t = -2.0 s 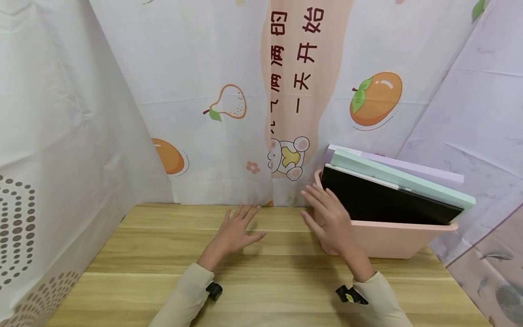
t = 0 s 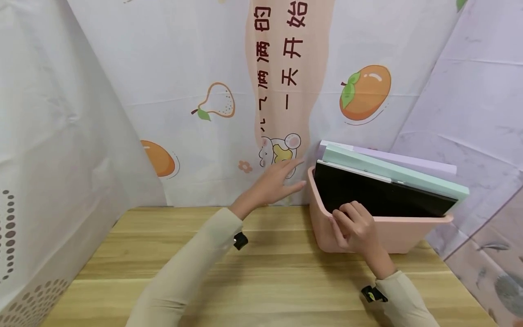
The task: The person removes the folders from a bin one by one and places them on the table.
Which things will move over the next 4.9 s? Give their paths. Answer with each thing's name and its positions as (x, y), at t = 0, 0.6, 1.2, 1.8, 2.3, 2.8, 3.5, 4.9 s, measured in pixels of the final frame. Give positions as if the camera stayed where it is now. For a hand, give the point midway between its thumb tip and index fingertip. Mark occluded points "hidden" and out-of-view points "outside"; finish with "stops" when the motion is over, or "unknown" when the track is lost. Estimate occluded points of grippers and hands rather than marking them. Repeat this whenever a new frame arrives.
left hand: (304, 171) (322, 163) (322, 162) (322, 163) (322, 164) (322, 166) (328, 163) (332, 161)

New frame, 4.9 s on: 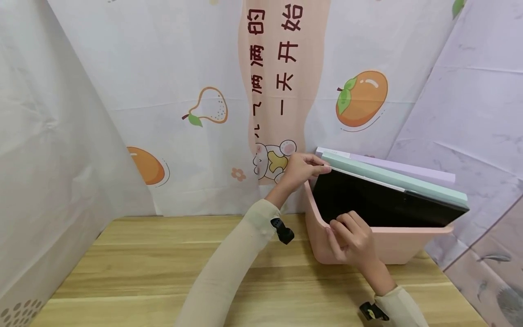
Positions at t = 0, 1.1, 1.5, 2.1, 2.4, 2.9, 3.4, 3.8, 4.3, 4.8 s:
black folder: (380, 207) (385, 201) (391, 193) (403, 176) (384, 172) (375, 172) (367, 174) (364, 173) (347, 171) (335, 172)
left hand: (328, 169) (337, 159) (339, 149) (337, 121) (321, 115) (308, 117) (300, 118) (293, 118) (277, 113) (260, 114)

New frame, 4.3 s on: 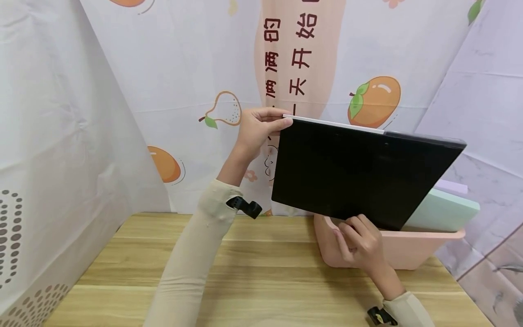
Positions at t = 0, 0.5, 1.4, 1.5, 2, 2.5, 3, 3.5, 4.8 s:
black folder: (358, 174) (346, 174) (330, 169) (325, 167) (295, 165) (262, 166) (248, 179) (250, 200) (252, 212)
left hand: (290, 117) (273, 117) (260, 117) (255, 117) (225, 120) (188, 125) (177, 139) (186, 160) (196, 178)

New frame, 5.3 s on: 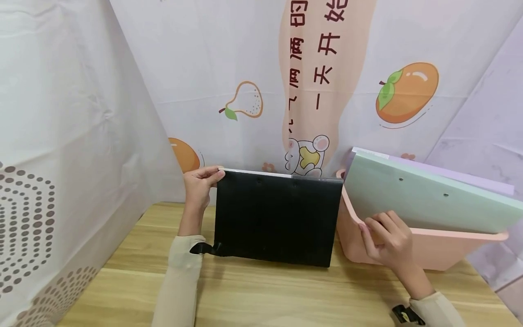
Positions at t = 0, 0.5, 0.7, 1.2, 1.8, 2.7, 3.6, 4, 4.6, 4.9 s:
black folder: (276, 218) (276, 218) (278, 217) (280, 216) (271, 214) (276, 219) (282, 226) (283, 228) (284, 231) (285, 232)
left hand: (221, 170) (225, 176) (225, 177) (225, 176) (217, 174) (225, 180) (232, 184) (234, 187) (235, 191) (235, 191)

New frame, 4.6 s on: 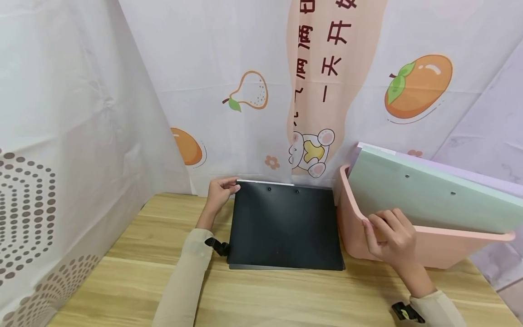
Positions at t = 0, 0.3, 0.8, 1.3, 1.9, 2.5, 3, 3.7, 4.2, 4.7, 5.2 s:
left hand: (237, 184) (237, 184) (240, 187) (233, 187) (230, 191) (231, 193) stops

